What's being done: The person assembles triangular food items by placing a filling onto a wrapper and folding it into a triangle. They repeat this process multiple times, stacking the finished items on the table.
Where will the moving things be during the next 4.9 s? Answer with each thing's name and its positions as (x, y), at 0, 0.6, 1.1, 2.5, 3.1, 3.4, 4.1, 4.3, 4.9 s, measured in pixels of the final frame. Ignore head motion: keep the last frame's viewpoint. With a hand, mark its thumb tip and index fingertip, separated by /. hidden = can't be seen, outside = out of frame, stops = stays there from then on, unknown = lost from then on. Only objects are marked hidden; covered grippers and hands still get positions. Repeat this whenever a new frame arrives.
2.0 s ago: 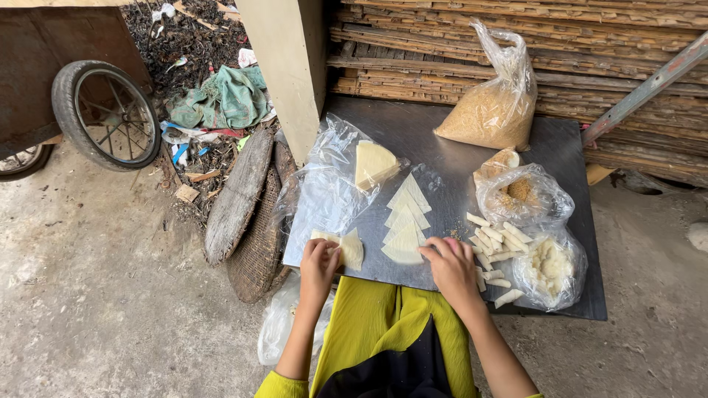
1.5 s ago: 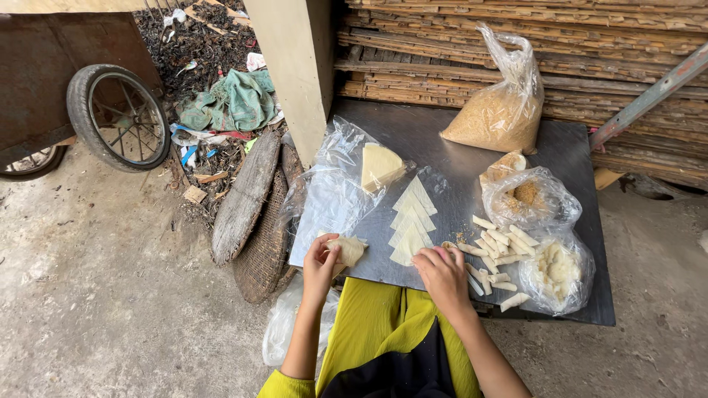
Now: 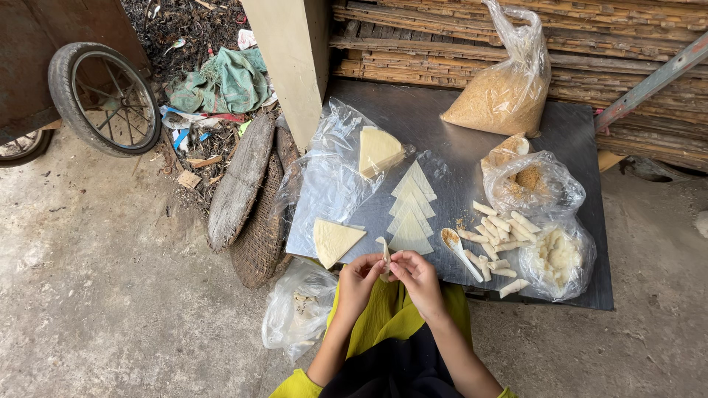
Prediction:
thin triangular wrapper: (384, 254) (394, 260) (407, 240) stops
left hand: (382, 263)/(384, 258) (379, 264)/(381, 265) (315, 236)/(309, 234) (391, 258)/(394, 241) (401, 244)/(402, 237) (399, 266)/(399, 260) (403, 272)/(400, 263) (436, 285)/(432, 278) (552, 292)/(573, 287)
right hand: (394, 264)/(391, 259) (407, 261)/(402, 262) (421, 238)/(420, 236) (424, 268)/(426, 262) (417, 247)/(419, 237) (419, 268)/(420, 259) (552, 267)/(540, 242) (587, 277)/(566, 249) (566, 270)/(560, 263)

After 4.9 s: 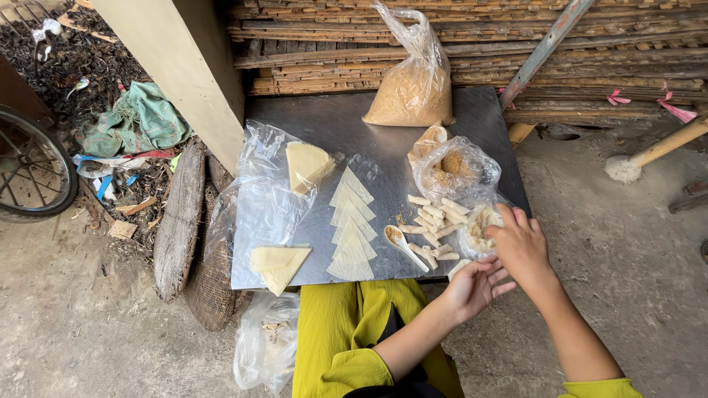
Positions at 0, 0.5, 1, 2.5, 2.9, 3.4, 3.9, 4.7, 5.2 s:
left hand: (489, 264)/(506, 255) (486, 270)/(503, 261) (357, 275)/(353, 260) (354, 264)/(331, 237) (355, 265)/(333, 239) (352, 261)/(331, 237) (357, 265)/(336, 239) (358, 270)/(349, 264) (343, 246)/(332, 228)
right hand: (496, 241)/(491, 235) (519, 252)/(505, 253) (408, 259)/(378, 247) (372, 253)/(346, 229) (375, 258)/(342, 240) (369, 238)/(356, 209) (368, 244)/(346, 211) (376, 229)/(349, 212) (374, 226)/(348, 202)

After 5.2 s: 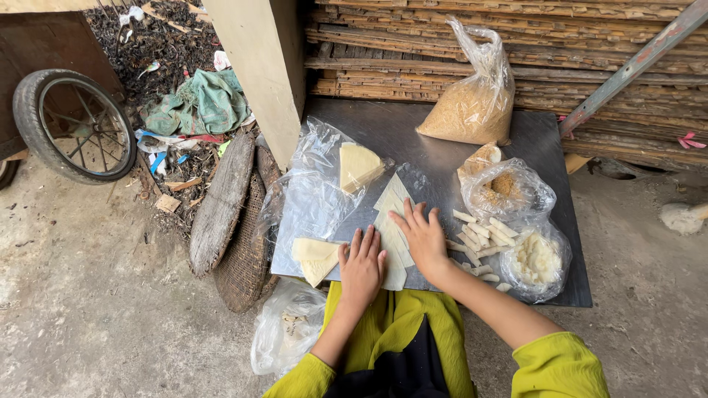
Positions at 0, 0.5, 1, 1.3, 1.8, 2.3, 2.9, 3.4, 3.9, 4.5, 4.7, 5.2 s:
left hand: (383, 251)/(375, 231) (379, 240)/(378, 227) (373, 248)/(375, 236) (462, 300)/(474, 290) (504, 285)/(512, 274) (378, 240)/(381, 223) (379, 238)/(374, 216) stops
right hand: (414, 236)/(392, 209) (415, 229)/(391, 204) (490, 240)/(475, 218) (546, 288)/(526, 262) (552, 273)/(531, 261) (450, 245)/(437, 244) (411, 215)/(397, 203) (420, 210)/(400, 183) (419, 202)/(398, 178) (427, 196)/(396, 180) (420, 211)/(388, 194) (429, 196)/(417, 163)

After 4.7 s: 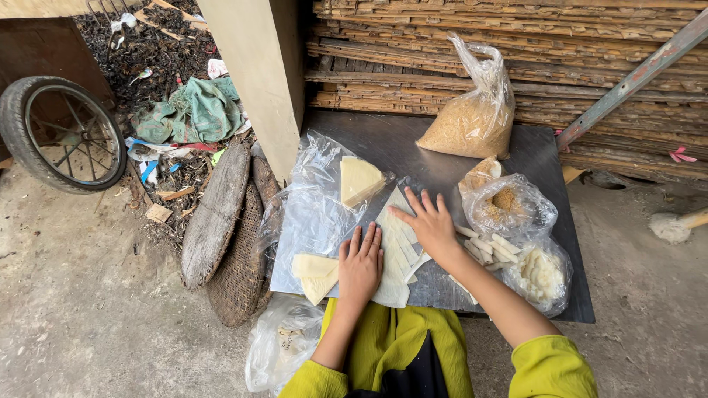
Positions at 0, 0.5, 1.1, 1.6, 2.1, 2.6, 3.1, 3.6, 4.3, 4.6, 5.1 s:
white plastic spoon: (420, 261) (420, 261) (420, 261) (420, 261) (435, 259) (440, 261) (530, 208) (512, 198) (410, 284) (403, 291) (430, 265)
left hand: (381, 250)/(377, 228) (380, 250)/(375, 231) (508, 298)/(523, 308) (514, 294)/(532, 301) (408, 312)/(410, 298) (392, 296)/(391, 290) (390, 288)/(391, 275) (397, 317)/(399, 293) (396, 306)/(398, 300) (397, 305)/(397, 300) (392, 306)/(392, 297)
right hand: (422, 221)/(389, 204) (432, 206)/(420, 173) (530, 313)/(557, 276) (518, 344)/(535, 309) (425, 278)/(426, 265) (452, 272)/(449, 258) (550, 213)/(545, 209) (534, 201)/(526, 198) (436, 290)/(425, 285) (428, 301)/(420, 293) (453, 279)/(447, 271)

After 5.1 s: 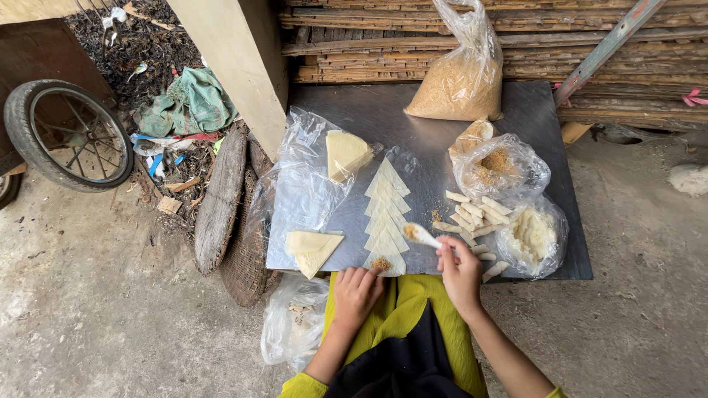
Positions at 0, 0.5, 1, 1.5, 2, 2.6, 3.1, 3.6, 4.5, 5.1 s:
white plastic spoon: (420, 235) (433, 210) stops
thin triangular wrapper: (386, 263) (386, 263) (388, 265) (387, 266) (384, 256) (383, 260) (381, 254) (378, 249) (375, 237) (387, 224)
left hand: (380, 277)/(379, 269) (373, 275)/(370, 268) (380, 275)/(378, 267) (381, 278)/(382, 268) (379, 256)/(378, 252) (380, 261)/(380, 256) (379, 256)/(379, 251) (376, 253)/(374, 247) (375, 242)/(372, 235) (370, 250)/(363, 236)
right hand: (443, 247)/(437, 239) (435, 242)/(445, 220) (406, 270)/(410, 267) (389, 281)/(393, 261) (388, 255)/(389, 252) (386, 263)/(388, 256) (384, 257)/(385, 251) (385, 254)/(384, 248) (384, 245)/(383, 236) (383, 236)/(385, 222)

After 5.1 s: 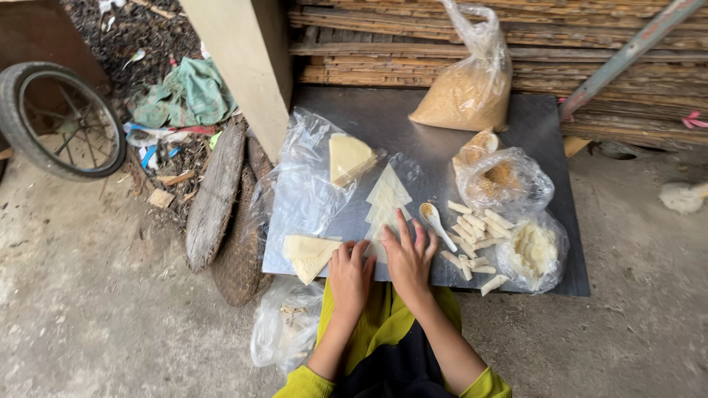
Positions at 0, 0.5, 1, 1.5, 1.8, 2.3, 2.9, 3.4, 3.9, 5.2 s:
white plastic spoon: (435, 222) (435, 222) (429, 218) (519, 181) (487, 171) (515, 182) (398, 244) (397, 246) (428, 223) (432, 227)
thin triangular wrapper: (389, 232) (490, 245) hidden hidden hidden hidden hidden hidden hidden hidden
left hand: (372, 257)/(365, 243) (378, 260)/(374, 256) (374, 252)/(374, 247) (371, 261)/(372, 256) (372, 262)/(372, 259) (374, 261)/(373, 257) (378, 260)/(374, 257) (379, 260)/(379, 254) (382, 264)/(387, 248) (382, 262)/(382, 256)
right hand: (385, 243)/(386, 229) (478, 256)/(485, 247) (442, 234)/(446, 223) (541, 191)/(536, 182) (498, 179)/(492, 172) (547, 195)/(536, 189) (428, 257)/(417, 247) (429, 261)/(421, 248) (446, 241)/(447, 231) (386, 265)/(393, 245)

